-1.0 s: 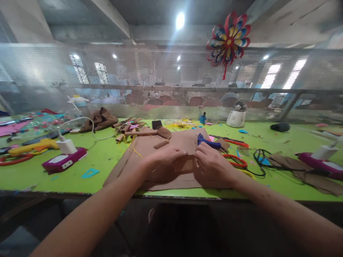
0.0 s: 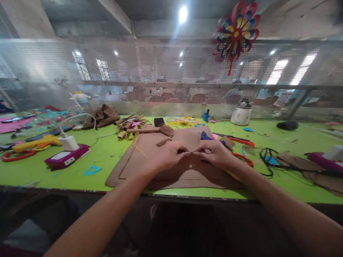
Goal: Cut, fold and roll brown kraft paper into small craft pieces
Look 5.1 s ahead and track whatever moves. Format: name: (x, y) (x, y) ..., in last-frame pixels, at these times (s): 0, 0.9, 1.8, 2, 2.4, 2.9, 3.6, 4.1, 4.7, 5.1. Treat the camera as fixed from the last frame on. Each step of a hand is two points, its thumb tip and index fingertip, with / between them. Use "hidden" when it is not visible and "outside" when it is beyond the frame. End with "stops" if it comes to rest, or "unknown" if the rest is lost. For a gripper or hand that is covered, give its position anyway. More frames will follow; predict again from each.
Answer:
small brown kraft paper strip: (191, 155) (192, 155) (193, 158) (194, 158) (194, 158) (194, 160) (195, 158) (197, 160) (188, 165) (190, 166)
left hand: (190, 154)/(190, 157) (190, 161)/(188, 160) (187, 154)/(182, 163) (187, 155)/(183, 165) (193, 157)/(189, 168) (192, 157)/(186, 166) (191, 155)/(183, 162) (197, 162)/(199, 166) (183, 165)/(183, 166) (187, 167)/(188, 167)
right hand: (196, 154)/(195, 156) (198, 155)/(196, 159) (201, 152)/(205, 158) (202, 151)/(204, 158) (197, 157)/(197, 161) (197, 155)/(200, 160) (206, 145)/(201, 148) (203, 161)/(197, 161) (193, 167)/(193, 170) (195, 166)/(198, 173)

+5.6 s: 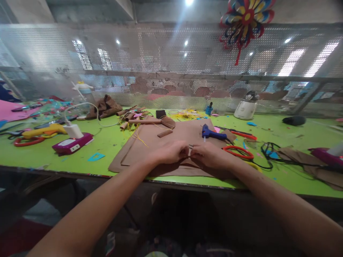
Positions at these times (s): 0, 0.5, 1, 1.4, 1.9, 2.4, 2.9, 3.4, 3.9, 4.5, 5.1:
small brown kraft paper strip: (190, 153) (190, 153) (189, 154) (190, 155) (189, 153) (189, 148) (190, 144) (193, 145) (195, 146) (191, 147) (192, 148)
left hand: (185, 156)/(187, 158) (184, 156)/(182, 158) (183, 154)/(179, 157) (183, 155)/(180, 159) (182, 151)/(185, 154) (189, 147)/(180, 154) (189, 143)/(186, 151) (191, 145)/(191, 149) (191, 146)/(190, 154) (186, 145)/(187, 152) (188, 145)/(183, 153)
right hand: (194, 157)/(193, 161) (198, 159)/(200, 162) (198, 159)/(199, 162) (199, 161)/(199, 163) (201, 158)/(199, 161) (197, 151)/(194, 152) (192, 143)/(196, 150) (195, 142)/(195, 146) (200, 140)/(200, 143) (197, 143)/(197, 147) (198, 143)/(198, 147)

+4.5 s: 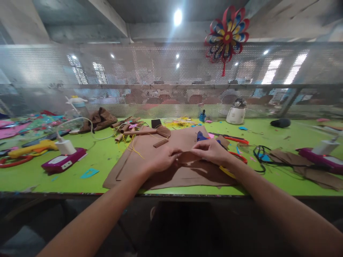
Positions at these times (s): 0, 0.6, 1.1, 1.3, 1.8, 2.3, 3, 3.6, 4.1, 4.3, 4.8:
small brown kraft paper strip: (188, 156) (188, 157) (187, 157) (188, 157) (188, 153) (188, 157) (184, 164) stops
left hand: (182, 155)/(183, 162) (184, 155)/(179, 163) (184, 156)/(182, 164) (183, 156)/(184, 161) (186, 153)/(180, 160) (187, 157)/(191, 163) (179, 165)/(183, 165) (181, 167)/(183, 168) (182, 165)/(179, 169) stops
right hand: (193, 152)/(193, 156) (193, 152)/(194, 156) (192, 154)/(191, 157) (191, 153)/(193, 160) (196, 145)/(191, 149) (192, 157)/(188, 159) (189, 168)/(186, 168) (188, 166)/(187, 170) (189, 167)/(189, 169) (191, 169)/(191, 170) (195, 169)/(195, 171)

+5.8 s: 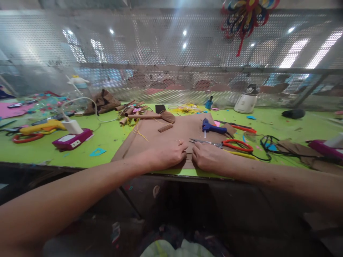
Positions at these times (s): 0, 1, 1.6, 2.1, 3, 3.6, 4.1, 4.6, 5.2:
small brown kraft paper strip: (189, 152) (190, 141) (191, 138) (190, 139) (195, 138) (188, 147) (186, 149) stops
left hand: (182, 156)/(179, 159) (189, 142)/(183, 148) (189, 137)/(185, 144) (188, 140)/(181, 146) (193, 144)/(194, 148) (186, 148)/(187, 150) (182, 148)/(184, 151) (182, 147)/(181, 151) (179, 149)/(176, 153)
right hand: (197, 158)/(198, 159) (194, 141)/(193, 138) (193, 134)/(198, 145) (195, 133)/(200, 141) (198, 141)/(194, 142) (191, 149)/(189, 152) (189, 149)/(189, 153) (192, 150)/(193, 153) (194, 155)/(194, 156)

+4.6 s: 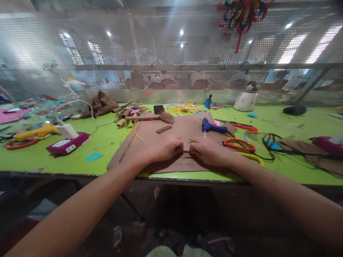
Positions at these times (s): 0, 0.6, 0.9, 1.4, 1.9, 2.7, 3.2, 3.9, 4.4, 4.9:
small brown kraft paper strip: (186, 149) (186, 150) (184, 151) (188, 146) (186, 142) (188, 146) (190, 142) (190, 138) (197, 141) (188, 146)
left hand: (182, 149)/(181, 153) (179, 151)/(176, 155) (177, 153)/(174, 159) (191, 146)/(178, 152) (187, 142)/(182, 150) (185, 147)/(182, 152) (183, 145)/(184, 147) (185, 140)/(179, 145) (189, 149)/(187, 151) (185, 143)/(186, 146)
right hand: (192, 152)/(194, 154) (194, 156)/(194, 157) (193, 158)/(194, 159) (194, 151)/(190, 150) (188, 141)/(193, 149) (193, 143)/(198, 146) (194, 139)/(195, 144) (197, 135)/(193, 138) (200, 150)/(190, 145) (193, 152)/(187, 154)

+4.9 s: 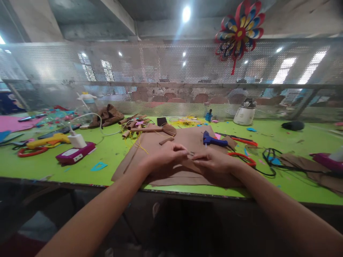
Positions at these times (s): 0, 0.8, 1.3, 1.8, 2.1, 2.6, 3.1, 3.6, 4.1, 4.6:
left hand: (188, 155)/(189, 159) (187, 164)/(187, 166) (187, 163)/(184, 166) (184, 164)/(183, 167) (184, 165)/(181, 168) (182, 166)/(181, 169) (187, 159)/(182, 165) (192, 161)/(184, 167) (190, 155)/(191, 158) (191, 158)/(193, 157)
right hand: (195, 165)/(189, 167) (193, 164)/(192, 169) (197, 165)/(199, 169) (200, 167)/(202, 170) (201, 168)/(201, 170) (199, 170)/(200, 170) (201, 169)/(200, 169) (201, 164)/(202, 166) (192, 155)/(195, 162) (195, 155)/(197, 159)

